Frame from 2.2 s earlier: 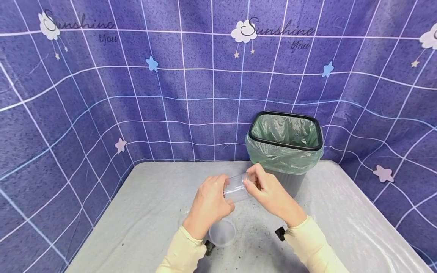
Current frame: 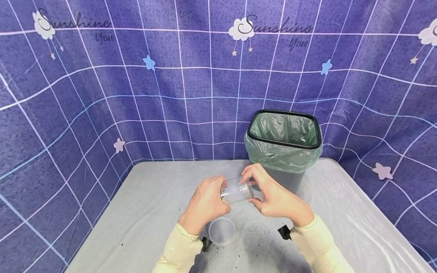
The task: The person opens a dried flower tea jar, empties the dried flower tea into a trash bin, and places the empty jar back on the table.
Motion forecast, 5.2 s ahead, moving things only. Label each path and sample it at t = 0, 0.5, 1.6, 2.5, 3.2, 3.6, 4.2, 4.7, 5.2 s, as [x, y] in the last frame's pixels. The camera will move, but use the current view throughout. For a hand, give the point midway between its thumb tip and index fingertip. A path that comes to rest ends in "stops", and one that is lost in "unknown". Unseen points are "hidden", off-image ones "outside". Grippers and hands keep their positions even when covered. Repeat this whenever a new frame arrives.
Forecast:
right hand: [244, 192] [241, 189] [243, 177] [239, 179] [239, 183] [240, 186] [244, 191] [246, 194] [247, 194]

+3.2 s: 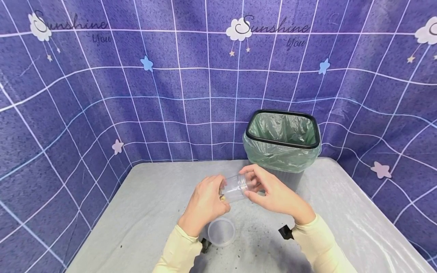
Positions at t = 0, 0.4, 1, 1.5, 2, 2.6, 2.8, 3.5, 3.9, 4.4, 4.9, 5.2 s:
right hand: [237, 183] [239, 186] [243, 192] [245, 195] [245, 194] [237, 185] [237, 177] [235, 177] [236, 179] [235, 180] [236, 183] [238, 184]

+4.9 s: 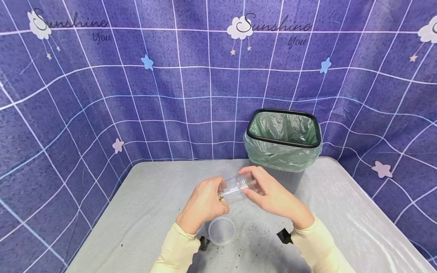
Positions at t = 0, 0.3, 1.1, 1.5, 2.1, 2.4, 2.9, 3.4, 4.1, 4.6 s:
clear plastic jar: [231, 189] [230, 189] [226, 185] [226, 183] [224, 182] stops
small clear jar lid: [250, 183] [250, 183] [256, 181] [265, 194] [273, 209] [276, 217] [278, 224] [278, 226] stops
dried flower tea: [221, 199] [220, 199] [217, 195] [216, 193] [214, 193] stops
left hand: [220, 199] [218, 198] [215, 194] [215, 192] [213, 191] stops
right hand: [236, 183] [239, 183] [248, 183] [255, 194] [266, 208] [269, 215] [273, 223] [273, 226] stops

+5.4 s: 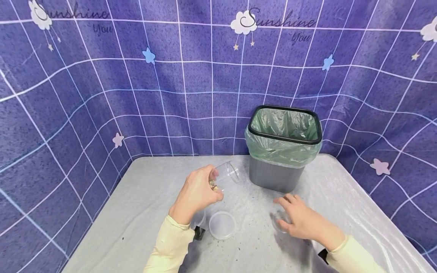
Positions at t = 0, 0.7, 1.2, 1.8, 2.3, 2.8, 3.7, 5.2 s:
clear plastic jar: [224, 176] [223, 176] [223, 176] [223, 176] [223, 176] [220, 175] [229, 143] [259, 98]
dried flower tea: [214, 187] [212, 187] [212, 186] [212, 187] [212, 187] [211, 186] [219, 153] hidden
left hand: [214, 185] [212, 185] [212, 185] [213, 186] [212, 186] [211, 184] [215, 151] [242, 101]
right hand: [271, 211] [277, 179] [292, 145] [293, 146] [297, 147] stops

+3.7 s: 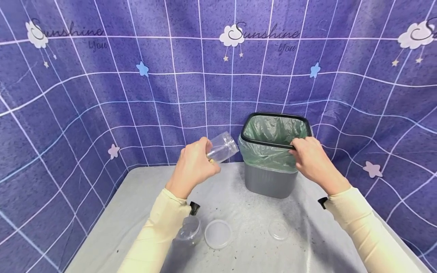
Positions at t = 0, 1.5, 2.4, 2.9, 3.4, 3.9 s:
clear plastic jar: [221, 149] [249, 105] [252, 109] [252, 111] [254, 112] [257, 114]
dried flower tea: [211, 160] hidden [252, 116] [252, 119] [253, 121] [257, 126]
left hand: [207, 158] [232, 108] [239, 103] [239, 105] [243, 105] [249, 105]

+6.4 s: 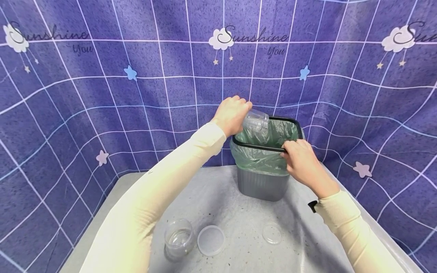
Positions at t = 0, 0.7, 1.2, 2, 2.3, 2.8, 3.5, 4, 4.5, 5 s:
clear plastic jar: [252, 120] [250, 110] [244, 111] [234, 124] [230, 129] [228, 147] [235, 181] [241, 196] [244, 206] [246, 212]
left hand: [239, 117] [239, 120] [240, 121] [236, 130] [233, 135] [232, 153] [239, 188] [243, 203] [246, 213] [247, 218]

